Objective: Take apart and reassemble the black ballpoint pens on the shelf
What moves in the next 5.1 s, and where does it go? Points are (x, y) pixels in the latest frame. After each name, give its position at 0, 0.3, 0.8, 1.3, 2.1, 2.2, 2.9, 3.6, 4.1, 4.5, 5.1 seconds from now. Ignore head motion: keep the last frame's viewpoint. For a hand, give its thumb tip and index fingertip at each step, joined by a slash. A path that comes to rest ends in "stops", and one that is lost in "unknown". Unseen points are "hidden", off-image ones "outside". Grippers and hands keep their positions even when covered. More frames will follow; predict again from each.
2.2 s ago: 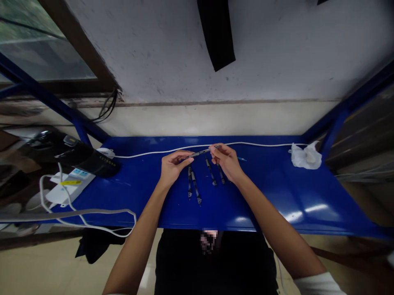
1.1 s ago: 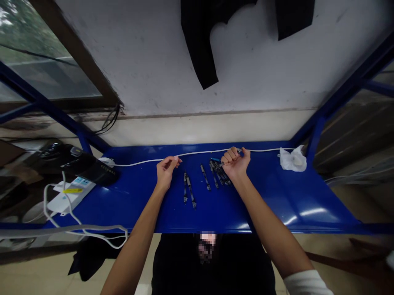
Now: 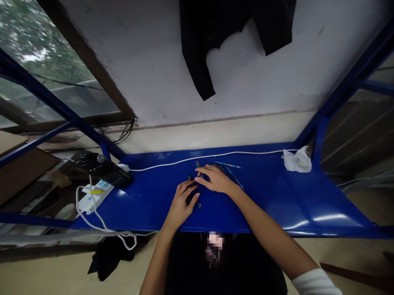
black ballpoint pen: (199, 170) (199, 178) stops
black ballpoint pen: hidden hidden hidden (208, 179) (210, 164) (209, 163) (203, 160) (200, 164) stops
left hand: (197, 195)/(199, 186) (192, 190)/(194, 183) (195, 192)/(195, 180) (195, 193)/(198, 183) (195, 193)/(198, 188) (195, 192)/(197, 187) (199, 158)/(201, 154) (199, 163)/(198, 157) (199, 163)/(197, 161) (198, 163)/(196, 163) (197, 163)/(196, 157)
right hand: (195, 179)/(194, 172) (192, 188)/(196, 183) (192, 186)/(196, 186) (203, 179)/(210, 177) (208, 162)/(208, 163) (207, 163)/(206, 163) (205, 165)/(202, 166) (202, 168)/(201, 170) stops

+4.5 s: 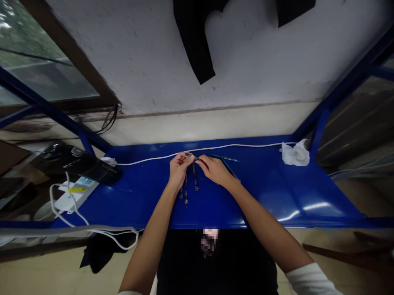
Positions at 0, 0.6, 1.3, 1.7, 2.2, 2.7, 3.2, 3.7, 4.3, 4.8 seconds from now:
black ballpoint pen: (195, 157) (194, 157) (192, 157) (179, 155) (177, 153) (191, 155) (177, 152) (185, 154) (185, 154) (192, 157)
left hand: (194, 157)/(191, 157) (193, 157)/(191, 150) (191, 155)/(186, 161) (179, 150)/(179, 155) (177, 150)/(178, 153) (196, 158)/(193, 151) (177, 151)/(174, 147) (189, 154)/(186, 148) (189, 154)/(186, 148) (198, 160)/(196, 155)

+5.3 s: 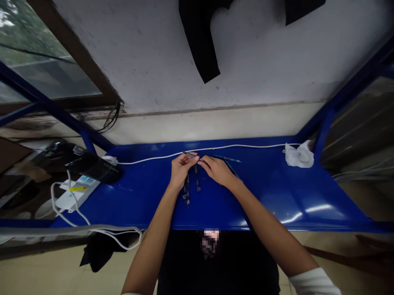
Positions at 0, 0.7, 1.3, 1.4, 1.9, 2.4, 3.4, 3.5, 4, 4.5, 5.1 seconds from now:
black ballpoint pen: (193, 156) (192, 156) (198, 154) (199, 152) (200, 153) (200, 151) (199, 151) (201, 151) (199, 152) stops
left hand: (199, 158)/(197, 154) (198, 157)/(195, 153) (204, 157)/(202, 155) (206, 157)/(204, 154) (207, 154)/(206, 151) (206, 152)/(204, 152) (205, 153)/(205, 151) (206, 153)/(206, 151) (206, 155)/(205, 152) (205, 155)/(204, 152) (203, 154)/(201, 152)
right hand: (200, 163)/(201, 165) (200, 163)/(201, 164) (203, 160)/(206, 161) (205, 158)/(208, 160) (206, 157)/(209, 155) (207, 156)/(209, 157) (208, 156)/(207, 153) (209, 156)/(208, 153) (207, 156)/(208, 157) (207, 157)/(205, 155) (203, 157)/(204, 151)

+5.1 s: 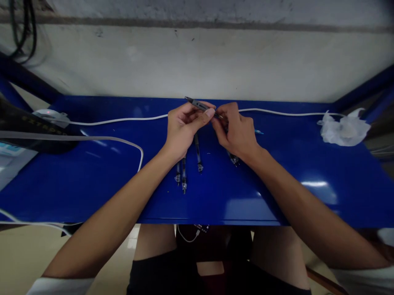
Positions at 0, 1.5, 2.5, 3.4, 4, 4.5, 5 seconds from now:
black ballpoint pen: (204, 108) (200, 110) (200, 111) (201, 106) (237, 113) (246, 123) (245, 121)
left hand: (217, 109)/(211, 107) (217, 112)/(212, 111) (217, 113)/(212, 111) (213, 109)/(215, 109) (186, 83)/(203, 105) (185, 86)/(201, 109) (212, 128)/(211, 123)
right hand: (213, 118)/(214, 109) (214, 121)/(214, 114) (214, 120)/(214, 117) (219, 115)/(216, 130) (257, 79)/(239, 107) (271, 82)/(261, 113) (269, 85)/(258, 114)

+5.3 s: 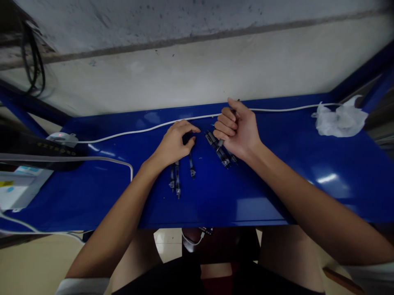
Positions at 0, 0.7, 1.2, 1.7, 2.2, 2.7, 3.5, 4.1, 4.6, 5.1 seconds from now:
black ballpoint pen: (229, 125) (195, 146) (188, 159) stops
black ballpoint pen: (217, 150) (217, 150) (217, 150) (217, 150) (211, 152) (210, 150) (201, 128) (198, 121) (193, 123) (191, 123)
left hand: (193, 138)/(201, 134) (180, 146)/(197, 128) (187, 131)/(197, 129) (190, 137)/(199, 134) (192, 136)/(201, 136) (193, 136)/(202, 135) (196, 126)/(204, 120) (191, 117)/(196, 112) (194, 122)/(190, 116) (200, 126)/(195, 118)
right hand: (236, 86)/(236, 117) (190, 148)/(191, 145) (183, 174)/(187, 159) (203, 141)/(207, 132) (203, 145)/(206, 139) (205, 142)/(204, 139) (199, 133)/(199, 131) (202, 132)/(198, 129) (199, 132)/(198, 131) (199, 134)/(195, 128)

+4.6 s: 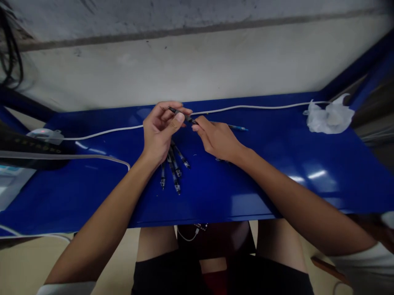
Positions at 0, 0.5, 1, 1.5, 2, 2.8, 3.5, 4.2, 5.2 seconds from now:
black ballpoint pen: (186, 118) (184, 118) (182, 119) (182, 119) (184, 120) (179, 127) (165, 113) (149, 107) (146, 107)
left hand: (187, 116)/(182, 111) (193, 120)/(189, 112) (191, 117)/(183, 120) (192, 117)/(185, 118) (193, 117)/(185, 120) (184, 109)/(177, 141) (168, 99)/(169, 119) (146, 91)/(154, 116) (140, 90)/(151, 116)

